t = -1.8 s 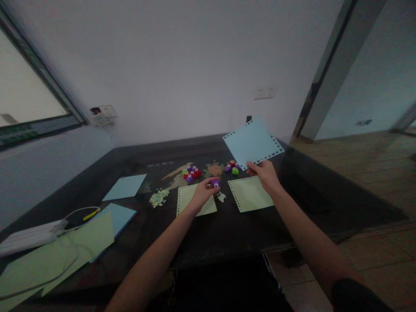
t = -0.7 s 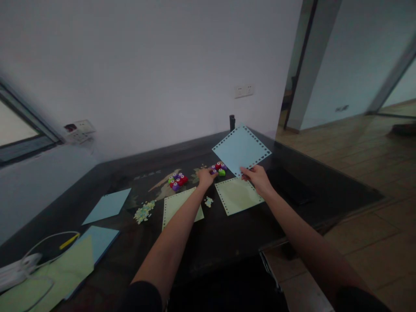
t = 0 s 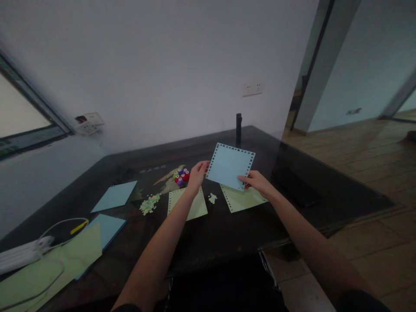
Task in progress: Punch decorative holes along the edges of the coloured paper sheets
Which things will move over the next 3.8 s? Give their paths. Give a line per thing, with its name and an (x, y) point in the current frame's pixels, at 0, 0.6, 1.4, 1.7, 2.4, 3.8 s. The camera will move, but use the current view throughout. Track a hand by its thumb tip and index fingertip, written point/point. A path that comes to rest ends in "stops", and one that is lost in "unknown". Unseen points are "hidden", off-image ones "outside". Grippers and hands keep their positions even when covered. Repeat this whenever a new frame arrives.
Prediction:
blue paper sheet with punched edges: (230, 166) (230, 174) (244, 189) stops
left hand: (206, 163)/(211, 163) (213, 179)/(210, 172) (228, 198)/(230, 195) (227, 198)/(230, 196) (227, 198)/(230, 197) (175, 194)/(177, 188)
right hand: (236, 178)/(238, 180) (245, 170)/(246, 166) (255, 180)/(252, 175) (256, 183)/(252, 176) (255, 184)/(251, 178) (194, 184)/(195, 183)

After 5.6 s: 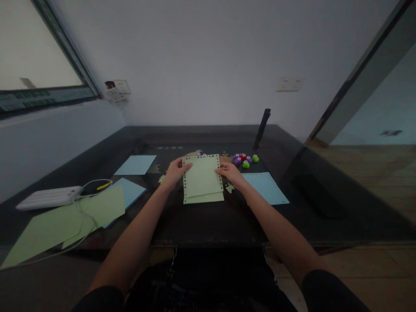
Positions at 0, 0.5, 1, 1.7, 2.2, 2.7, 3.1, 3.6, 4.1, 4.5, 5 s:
green paper sheet with punched edges: (202, 175) (208, 167) (204, 161) (182, 147) (185, 149) (190, 150) (202, 157) (209, 162) (210, 162) stops
red craft punch: (207, 161) (207, 161) (207, 161) (207, 161) (207, 162) (214, 161) (234, 172) stops
left hand: (192, 165)/(191, 162) (200, 174)/(202, 175) (199, 172)/(199, 171) (188, 160)/(187, 159) (191, 161)/(189, 158) (195, 163)/(194, 162) (204, 171)/(201, 173) (210, 177)/(205, 177) (211, 178)/(207, 179) (212, 180)/(210, 176) (212, 180)/(210, 175)
right hand: (215, 170)/(215, 168) (221, 161)/(222, 162) (225, 156)/(223, 161) (211, 161)/(211, 161) (205, 159)/(208, 161) (208, 159)/(211, 160) (231, 177)/(230, 168) (236, 170)/(236, 168) stops

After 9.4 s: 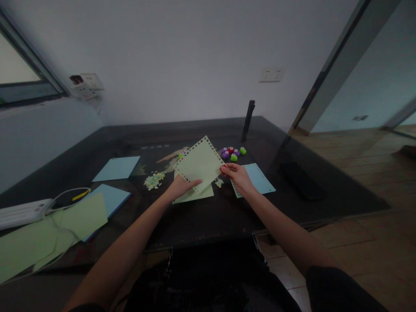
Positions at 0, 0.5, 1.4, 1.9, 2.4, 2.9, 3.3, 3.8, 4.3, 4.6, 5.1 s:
left hand: (201, 180)/(200, 169) (202, 181)/(201, 169) (202, 180)/(201, 171) (201, 180)/(198, 186) (200, 179)/(199, 183) (200, 179)/(198, 182) (200, 179)/(200, 181) (201, 180)/(197, 187) (201, 180)/(200, 184) (202, 181)/(198, 187) (202, 182)/(198, 189)

